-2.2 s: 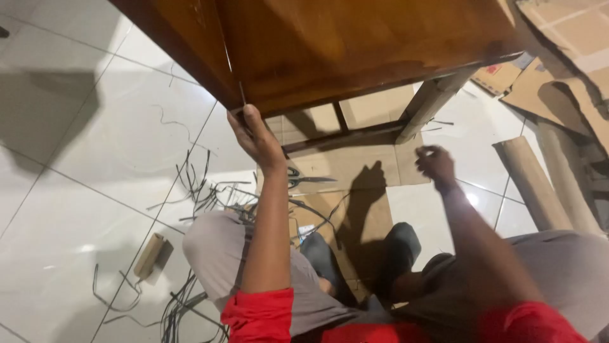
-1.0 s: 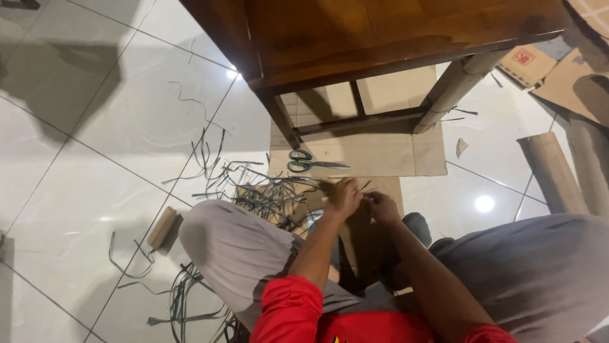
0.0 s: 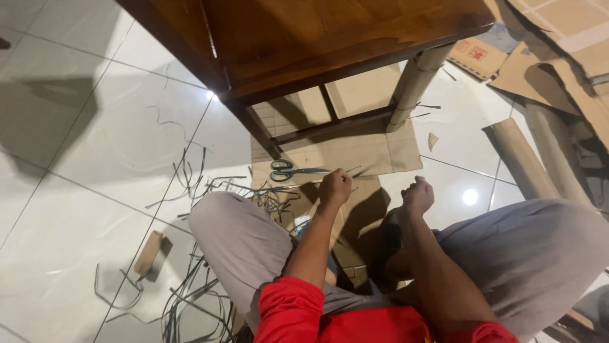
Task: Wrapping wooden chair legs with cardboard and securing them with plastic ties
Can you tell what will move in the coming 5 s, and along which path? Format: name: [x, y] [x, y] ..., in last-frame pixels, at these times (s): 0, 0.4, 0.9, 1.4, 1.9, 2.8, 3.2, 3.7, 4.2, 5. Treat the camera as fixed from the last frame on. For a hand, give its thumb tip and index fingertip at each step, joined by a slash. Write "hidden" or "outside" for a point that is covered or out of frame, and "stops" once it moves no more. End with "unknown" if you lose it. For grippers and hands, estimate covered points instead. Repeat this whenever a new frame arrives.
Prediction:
black plastic tie: [356, 170] [382, 176] [389, 182] [391, 184] [390, 183] [381, 180] [382, 182] [384, 181] [385, 183] [385, 178]
left hand: [348, 178]/[348, 180] [381, 175]/[379, 174] [388, 191]/[386, 185] [389, 190]/[388, 184] [384, 186]/[386, 183] [377, 182]/[375, 177] [377, 182]/[375, 176] [381, 183]/[380, 178] [381, 183]/[378, 178] [387, 181]/[384, 181]
right hand: [419, 176]/[419, 180] [395, 179]/[393, 178] [389, 183]/[391, 182] [393, 181]/[393, 184] [392, 181]/[391, 185] [382, 185]/[385, 181] [385, 185]/[386, 178] [386, 185]/[385, 182] stops

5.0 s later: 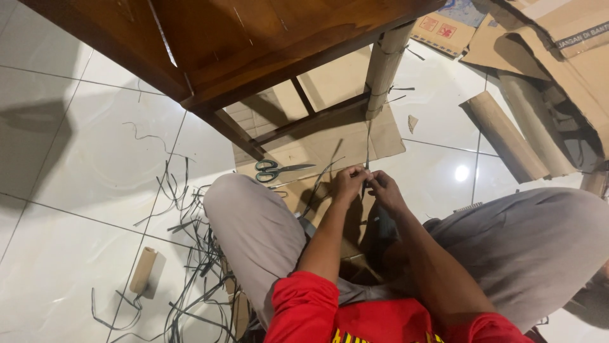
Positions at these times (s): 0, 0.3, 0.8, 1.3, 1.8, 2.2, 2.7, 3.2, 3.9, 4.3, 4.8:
black plastic tie: [367, 170] [382, 174] [438, 168] [467, 159] [498, 152] [473, 180] [420, 180] [395, 181] [373, 178] [389, 178] [416, 178]
black plastic tie: hidden hidden [392, 169] [423, 162] hidden hidden hidden hidden hidden hidden hidden
curled brown cardboard piece: [503, 137] [503, 137] [503, 137] [503, 137] [501, 135] [483, 145] [415, 140] [386, 141] [358, 157] [376, 156] [410, 161]
left hand: [369, 173]/[367, 173] [386, 181]/[383, 180] [418, 188]/[417, 191] [426, 177]/[424, 179] [410, 178]/[407, 181] [409, 174]/[409, 175] [415, 156]/[396, 147] [391, 152]/[379, 147] [359, 151]/[346, 143] [375, 155]/[353, 150] [401, 174]/[382, 163]
right hand: [367, 175]/[366, 179] [394, 171]/[388, 163] [443, 170]/[438, 170] [465, 162]/[464, 166] [502, 153]/[514, 148] [477, 180]/[491, 173] [415, 181]/[425, 174] [384, 187]/[393, 175] [361, 185]/[371, 180] [378, 188]/[386, 174] [404, 179]/[420, 178]

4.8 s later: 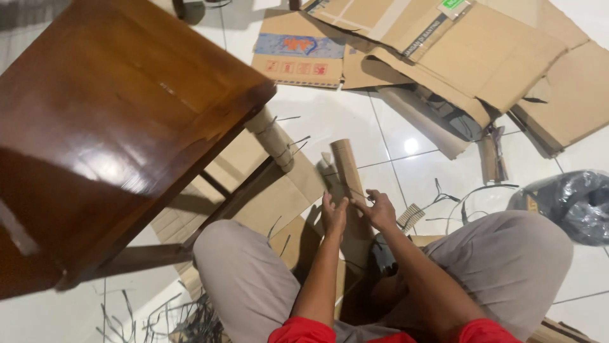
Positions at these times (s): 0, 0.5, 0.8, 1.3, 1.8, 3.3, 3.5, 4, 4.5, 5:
black plastic tie: [362, 196] [395, 181] [439, 152] [429, 147] [419, 143] [384, 209] [378, 206] [376, 201] [374, 196] [372, 192]
curled brown cardboard piece: [348, 186] [346, 194] [353, 191] [376, 178] [375, 179] [346, 170] [344, 167] [346, 170] [342, 176] [352, 176]
bundle of corrugated cardboard strips: hidden hidden hidden hidden [471, 92] [371, 155] [369, 154] [362, 155] [368, 148] [372, 140]
left hand: [346, 199]/[327, 193] [356, 208]/[343, 195] [365, 204]/[354, 185] [384, 197]/[379, 180] [385, 194]/[378, 181] [356, 187]/[350, 191] [355, 194]/[349, 193] [345, 195]/[346, 194] [349, 200]/[348, 197] [352, 203]/[353, 199]
right hand: [352, 203]/[366, 194] [390, 189]/[399, 184] [445, 159]/[448, 156] [458, 115]/[470, 118] [452, 106]/[449, 112] [372, 211]/[352, 220] [365, 209]/[350, 222] [351, 194]/[359, 196] [373, 184]/[382, 182] [364, 184]/[383, 184]

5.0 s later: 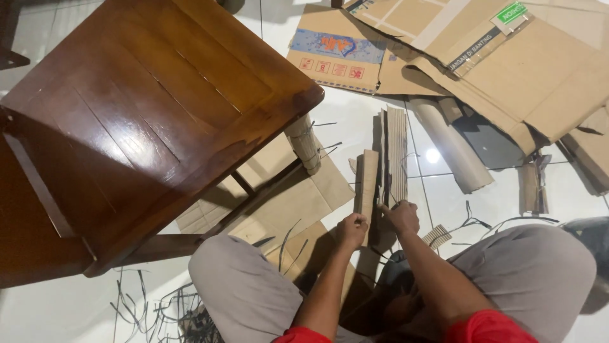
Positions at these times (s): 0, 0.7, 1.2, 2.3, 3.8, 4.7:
black plastic tie: [385, 214] [391, 215] [410, 195] [339, 203] [278, 215] [281, 209]
curled brown cardboard piece: [366, 195] [363, 198] [357, 195] [364, 181] stops
bundle of corrugated cardboard strips: [394, 167] [392, 171] [336, 147] stops
long cardboard sleeve: hidden hidden [402, 152] [326, 171] [249, 195] [254, 192]
left hand: [364, 225]/[365, 220] [367, 232]/[366, 228] [367, 217]/[366, 213] [306, 215]/[301, 192] [257, 205]/[258, 199] [259, 195]/[258, 197]
right hand: [378, 206]/[397, 208] [391, 206]/[399, 207] [396, 202]/[394, 206] [331, 187]/[330, 191] [264, 181]/[270, 179] [266, 178]/[271, 179]

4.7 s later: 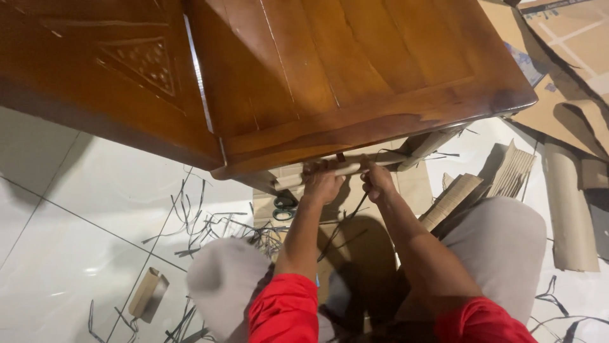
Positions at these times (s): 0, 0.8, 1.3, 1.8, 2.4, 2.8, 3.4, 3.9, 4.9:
black plastic tie: [362, 202] [373, 199] [377, 198] [374, 197] [368, 198] [366, 194] [369, 200] [377, 177] [378, 170]
left hand: [339, 176]/[333, 176] [356, 181]/[362, 168] [371, 175]/[363, 177] [368, 171]/[359, 176] [365, 175]/[361, 176] [367, 176]/[360, 182] [360, 168]/[354, 169] [366, 163]/[364, 165] [365, 172]/[367, 170]
right hand: [362, 165]/[364, 168] [367, 165]/[365, 174] [382, 178]/[382, 188] [380, 190]/[374, 196] [380, 172]/[381, 171] [376, 165]/[377, 165] [370, 169]/[378, 171] [380, 173]/[376, 182] [378, 136]/[373, 146]

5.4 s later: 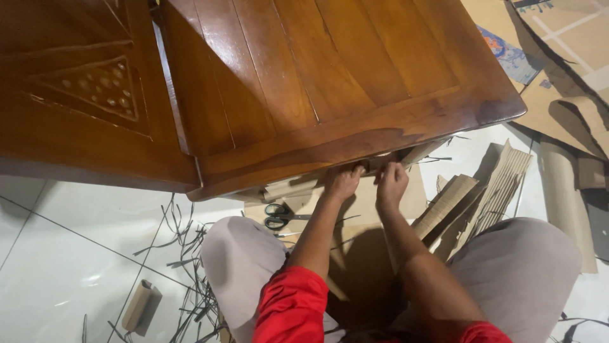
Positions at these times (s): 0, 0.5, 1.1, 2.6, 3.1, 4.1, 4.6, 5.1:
left hand: [356, 179]/[357, 173] [358, 176]/[359, 174] [349, 173]/[346, 179] [371, 173]/[369, 171] [373, 171]/[369, 172] [376, 172]/[369, 168] [356, 170]/[357, 167] [352, 161]/[350, 161]
right hand: [390, 161]/[383, 171] [361, 178]/[364, 172] [360, 185]/[361, 192] [375, 180]/[372, 182] [377, 172]/[381, 173] [376, 174]/[375, 175] [373, 177]/[373, 181] [371, 182]/[368, 181]

